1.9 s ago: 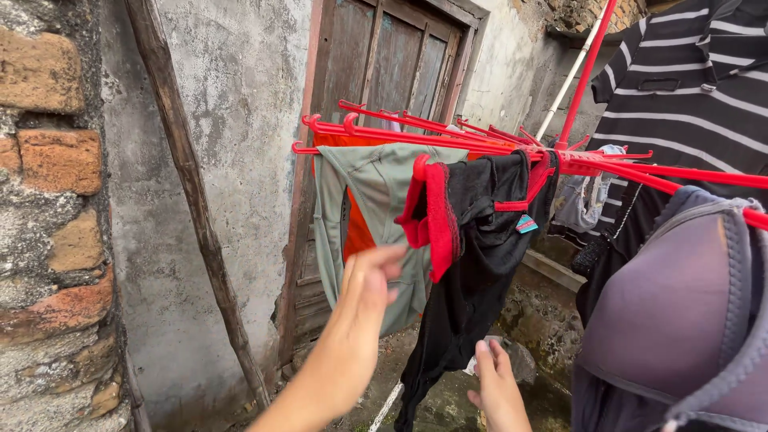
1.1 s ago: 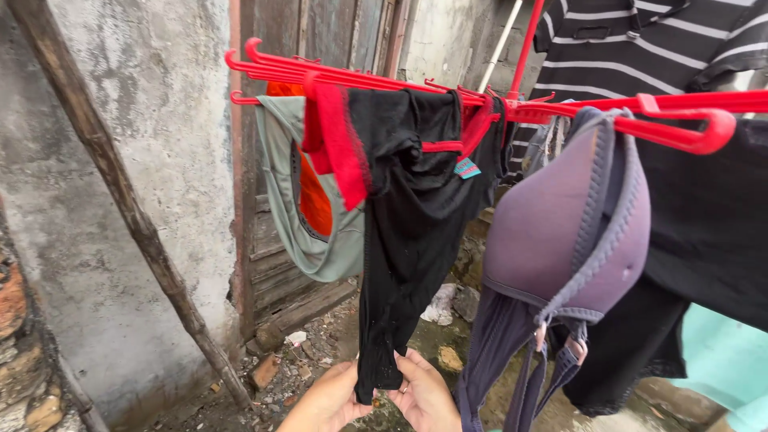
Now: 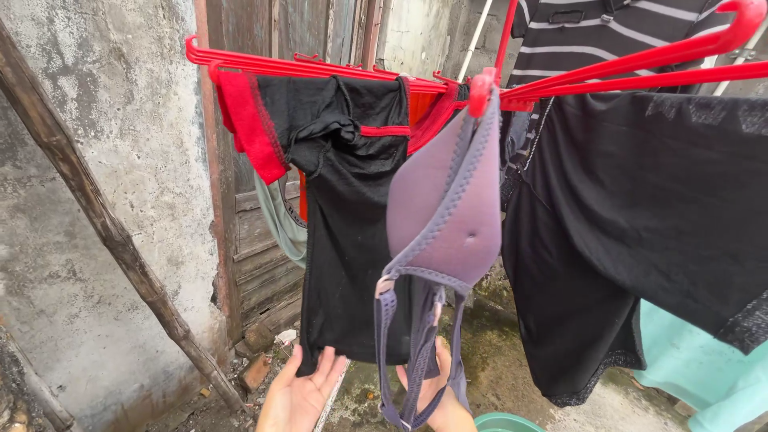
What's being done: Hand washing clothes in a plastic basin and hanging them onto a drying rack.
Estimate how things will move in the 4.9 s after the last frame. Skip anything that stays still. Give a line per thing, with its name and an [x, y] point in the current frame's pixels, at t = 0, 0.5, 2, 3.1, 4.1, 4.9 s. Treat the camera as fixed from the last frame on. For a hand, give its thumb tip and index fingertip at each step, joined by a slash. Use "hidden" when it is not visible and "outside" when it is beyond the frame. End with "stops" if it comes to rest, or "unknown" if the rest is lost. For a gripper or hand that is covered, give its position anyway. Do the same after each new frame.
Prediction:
black T-shirt with red trim: [350, 216] [321, 215] [302, 178] [288, 196] stops
red plastic drying rack: [497, 97] [497, 97] [473, 83] stops
left hand: [296, 349]/[316, 352] [250, 342]/[265, 341] [175, 70]/[168, 62] [209, 231]/[218, 213] [249, 290]/[228, 255] [335, 345]/[321, 316]
right hand: [438, 347]/[419, 349] [431, 343]/[430, 344] [399, 79]/[398, 72] [419, 229]/[414, 210] [589, 250]/[720, 234] [537, 318]/[611, 249]

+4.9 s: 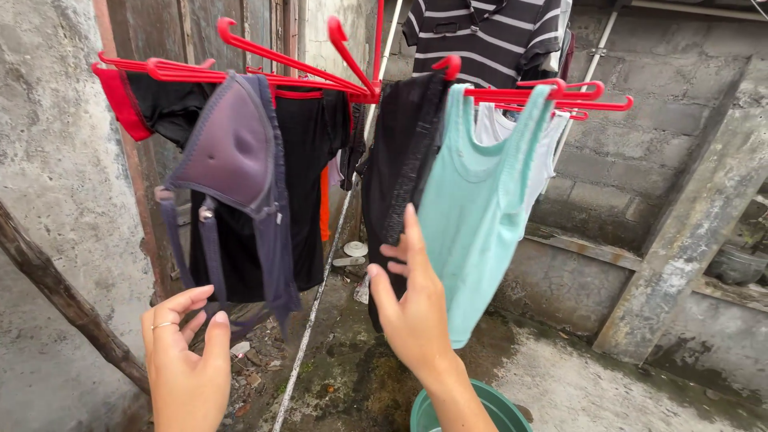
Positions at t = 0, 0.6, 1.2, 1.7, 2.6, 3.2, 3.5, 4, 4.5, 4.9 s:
left hand: [221, 315]/[206, 292] [391, 352]/[384, 333] [469, 370]/[433, 343] [503, 390]/[477, 369] [533, 402]/[516, 393] outside outside outside outside outside
right hand: [374, 266]/[417, 207] [508, 362]/[498, 325] [571, 400]/[562, 364] [611, 410]/[603, 384] [596, 393]/[582, 384] [546, 430]/[534, 428] outside outside outside outside

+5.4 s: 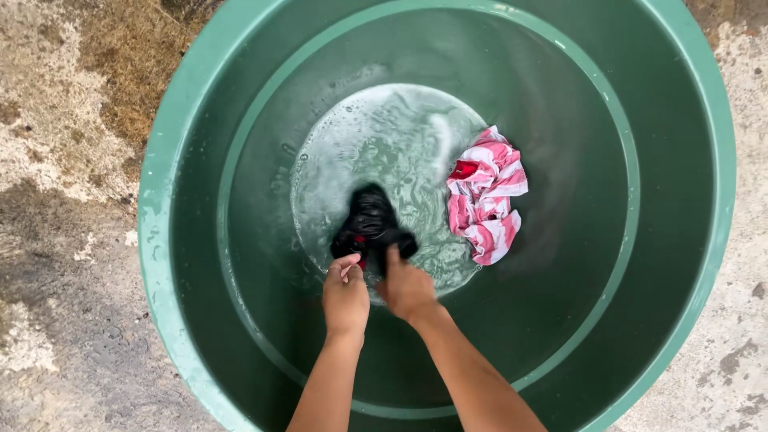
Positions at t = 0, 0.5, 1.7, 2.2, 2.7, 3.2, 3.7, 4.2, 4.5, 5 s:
black shorts with red cuffs: [371, 224] [371, 224] [440, 251] [540, 369] [632, 345] hidden hidden [589, 339] [589, 364] hidden
left hand: [354, 266]/[358, 258] [343, 272]/[346, 261] [443, 267]/[449, 260] [502, 379]/[540, 385] [705, 375]/[679, 319] unknown
right hand: [391, 279]/[394, 236] [433, 246]/[434, 202] [552, 282]/[512, 257] [637, 267]/[617, 223] unknown

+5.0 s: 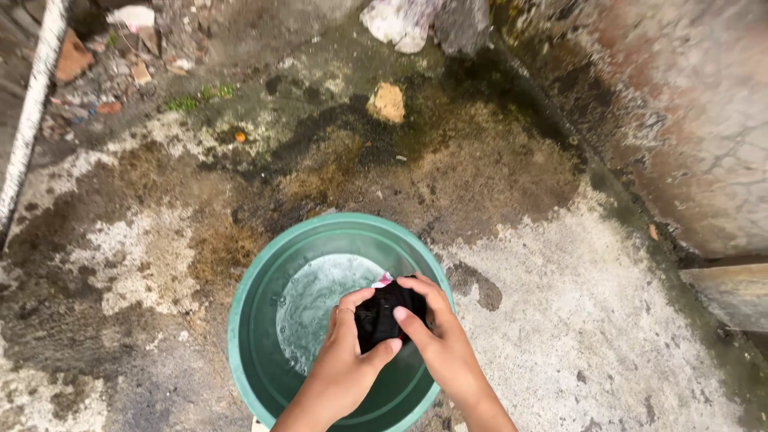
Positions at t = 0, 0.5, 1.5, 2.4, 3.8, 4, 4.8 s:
black shorts with red cuffs: [389, 316] [438, 347] hidden hidden hidden hidden hidden
left hand: [393, 342]/[370, 294] [444, 344]/[423, 268] unknown
right hand: [399, 314]/[400, 288] [494, 351]/[501, 325] unknown

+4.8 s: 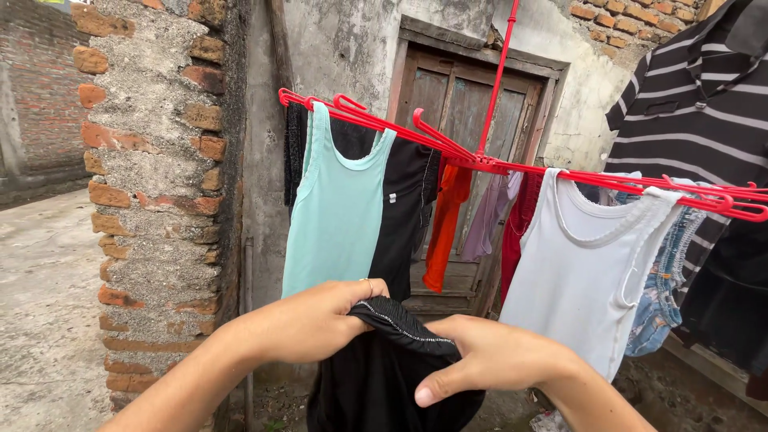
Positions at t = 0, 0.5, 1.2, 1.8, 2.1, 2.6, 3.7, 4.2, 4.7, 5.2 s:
black shorts with red cuffs: [390, 372] [406, 348] [413, 335] [408, 334] [411, 292] [395, 222] [405, 241] [394, 263] [403, 267] [401, 265]
left hand: [378, 319]/[378, 322] [399, 357]/[389, 349] [409, 334]/[412, 331] [405, 309]/[413, 301] [390, 221]/[406, 226] [364, 86]/[352, 111] [360, 145]/[355, 131] [388, 183]/[370, 186] [390, 189]/[370, 184] [372, 189]/[355, 186]
right hand: [424, 384]/[421, 359] [428, 322]/[426, 328] [447, 309]/[434, 312] [446, 293]/[420, 284] [434, 237]/[430, 241] [398, 61]/[398, 91] [405, 113]/[388, 143] [406, 145]/[406, 156] [409, 163]/[403, 174] [419, 161]/[426, 166]

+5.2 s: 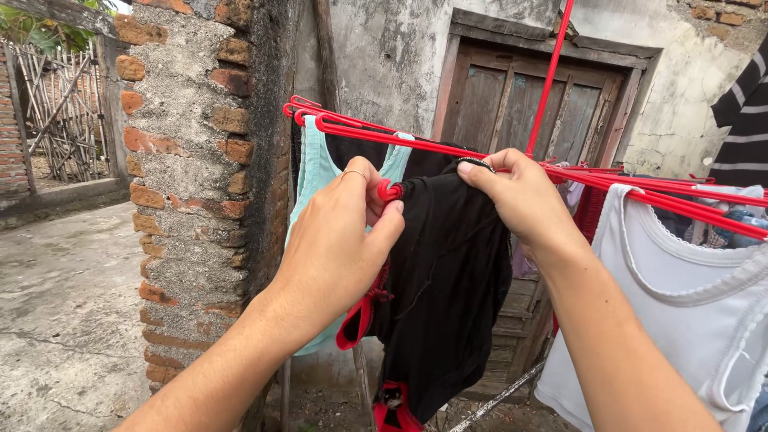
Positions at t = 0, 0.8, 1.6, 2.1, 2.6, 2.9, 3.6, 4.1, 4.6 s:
black shorts with red cuffs: [438, 288] [425, 289] [413, 268] [416, 267] [414, 262] [423, 261] [429, 267] [429, 262] [432, 251]
left hand: [397, 204]/[378, 200] [404, 205]/[381, 193] [364, 188]/[345, 179] [363, 182]/[346, 174] [345, 180]/[335, 165] [340, 178]/[350, 146] [382, 182]/[348, 203] [379, 165]/[360, 188] [367, 151]/[347, 185]
right hand: [464, 168]/[473, 174] [453, 178]/[452, 166] [493, 147]/[485, 162] [488, 162]/[494, 169] [507, 170]/[513, 172] [506, 155]/[504, 167] [503, 175]/[506, 177] [506, 168]/[510, 175] [521, 170]/[527, 178]

